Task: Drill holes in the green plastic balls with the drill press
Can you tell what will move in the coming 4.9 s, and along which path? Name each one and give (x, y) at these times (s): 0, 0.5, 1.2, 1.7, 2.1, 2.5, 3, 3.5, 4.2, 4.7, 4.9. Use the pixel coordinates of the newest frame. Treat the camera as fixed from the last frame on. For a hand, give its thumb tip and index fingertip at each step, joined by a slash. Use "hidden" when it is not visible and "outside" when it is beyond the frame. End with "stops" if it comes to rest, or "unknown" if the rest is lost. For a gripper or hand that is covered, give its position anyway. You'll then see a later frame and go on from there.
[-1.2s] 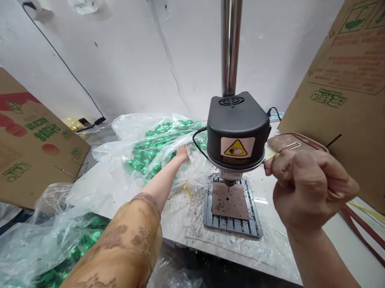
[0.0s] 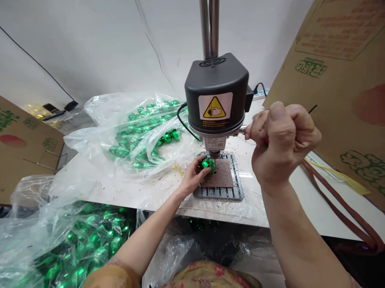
shiny green plastic ball: (208, 165) (216, 169) (217, 169) (217, 170) (217, 170) (219, 226) hidden hidden hidden hidden hidden
shiny green plastic ball: hidden hidden hidden hidden hidden hidden (174, 136) (178, 134) (207, 163) (217, 169) (217, 169)
left hand: (211, 167)/(207, 157) (221, 176)/(215, 161) (221, 176)/(215, 162) (222, 176)/(215, 162) (222, 176)/(215, 162) (221, 238)/(222, 222) (184, 173)/(188, 167) (184, 136)/(182, 130) (208, 165)/(206, 156) (220, 176)/(214, 162) (220, 176)/(214, 162)
right hand: (274, 106)/(270, 139) (275, 107)/(271, 140) (267, 128)/(272, 159) (258, 144)/(271, 167) (263, 137)/(274, 164) (273, 94)/(273, 128) (273, 98)/(275, 131) (272, 99)/(267, 132) (270, 100)/(270, 135) (273, 99)/(273, 133) (270, 102)/(271, 137)

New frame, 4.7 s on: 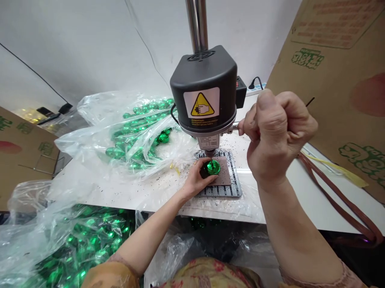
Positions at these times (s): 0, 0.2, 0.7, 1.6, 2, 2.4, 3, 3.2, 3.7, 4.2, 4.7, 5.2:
shiny green plastic ball: (213, 168) (213, 168) (212, 167) (212, 167) (212, 168) (200, 175) hidden hidden hidden hidden hidden hidden
shiny green plastic ball: hidden hidden hidden hidden hidden hidden hidden hidden (167, 135) (195, 168) (207, 163) (211, 163)
left hand: (217, 174)/(211, 160) (217, 175)/(211, 160) (218, 175)/(211, 160) (217, 174)/(211, 160) (217, 174)/(210, 159) (208, 179)/(201, 168) (198, 245)/(201, 229) (170, 170)/(178, 163) (172, 137)/(172, 133) (193, 165)/(189, 161) (211, 166)/(203, 153) (212, 168)/(209, 156)
right hand: (262, 94)/(264, 130) (260, 97)/(264, 135) (253, 128)/(263, 155) (245, 152)/(259, 171) (251, 79)/(262, 122) (258, 79)/(267, 118) (260, 83)/(264, 123) (260, 86)/(263, 123) (256, 91)/(255, 127) (260, 90)/(263, 127) (257, 90)/(264, 128) (261, 92)/(261, 128)

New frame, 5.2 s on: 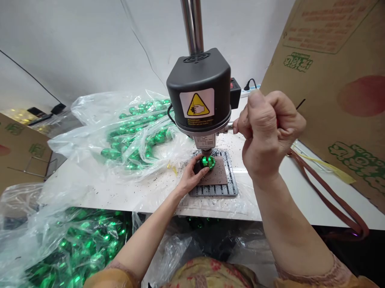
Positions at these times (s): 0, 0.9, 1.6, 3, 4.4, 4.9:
shiny green plastic ball: (208, 162) (210, 167) (210, 167) (205, 174) hidden hidden
left hand: (209, 167)/(206, 156) (215, 171)/(207, 161) (215, 172)/(207, 162) (213, 180)/(202, 170) (114, 112)/(114, 110) unknown
right hand: (253, 93)/(254, 128) (253, 96)/(257, 130) (246, 125)/(256, 155) (249, 95)/(258, 130) (244, 104)/(252, 137) (245, 104)/(251, 137)

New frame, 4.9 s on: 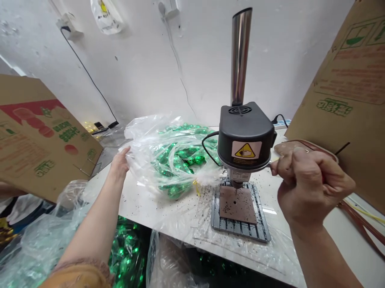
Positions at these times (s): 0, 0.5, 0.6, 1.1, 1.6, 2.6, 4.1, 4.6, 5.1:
shiny green plastic ball: hidden hidden hidden (190, 167) (214, 195) (231, 195) (237, 198) (237, 198) (233, 212)
right hand: (289, 152)/(295, 180) (290, 153)/(296, 182) (291, 152)/(295, 181) (293, 153)/(296, 180) (295, 152)/(298, 178) (299, 152)/(299, 177) (287, 180)/(303, 204) (284, 189)/(295, 212) (297, 147)/(302, 175)

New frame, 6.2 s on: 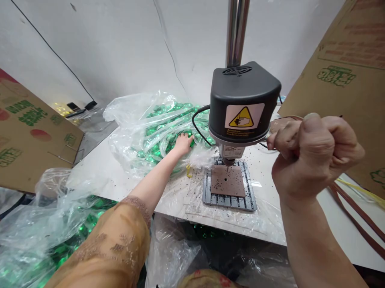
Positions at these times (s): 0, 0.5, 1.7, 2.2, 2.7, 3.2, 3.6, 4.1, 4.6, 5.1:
shiny green plastic ball: (189, 140) (205, 169) (227, 175) (228, 176) (227, 176) (228, 175) (221, 223) hidden hidden hidden
shiny green plastic ball: hidden hidden hidden hidden hidden hidden hidden hidden (175, 142) (193, 153)
left hand: (190, 147)/(194, 140) (205, 166)/(201, 159) (233, 183)/(226, 168) (234, 183)/(226, 169) (234, 183)/(226, 168) (234, 182)/(226, 168) (225, 236)/(231, 226) (201, 200)/(209, 194) (180, 150)/(179, 142) (193, 148)/(190, 144)
right hand: (302, 119)/(296, 149) (304, 120)/(296, 151) (305, 125)/(298, 155) (292, 146)/(297, 175) (281, 157)/(294, 182) (288, 150)/(295, 177) (302, 110)/(304, 143) (307, 113)/(298, 143) (304, 113)/(299, 147) (307, 115)/(297, 148)

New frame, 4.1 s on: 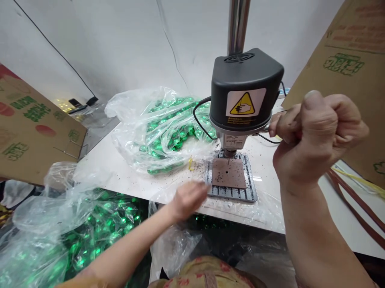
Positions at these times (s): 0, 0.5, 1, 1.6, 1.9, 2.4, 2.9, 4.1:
shiny green plastic ball: hidden (176, 136) (194, 145) (221, 163) (227, 167) (228, 168) (228, 168) (221, 176)
left hand: (202, 191)/(210, 186) (181, 144)/(180, 137) (194, 140)/(191, 137) (224, 165)/(217, 157) (231, 173)/(224, 160) (233, 175)/(226, 161) (233, 175)/(226, 161) (229, 183)/(218, 170)
right hand: (308, 97)/(298, 130) (305, 98)/(299, 133) (308, 100)/(297, 135) (309, 99)/(300, 135) (312, 98)/(303, 134) (300, 122)/(297, 154) (288, 140)/(294, 166) (306, 92)/(302, 128)

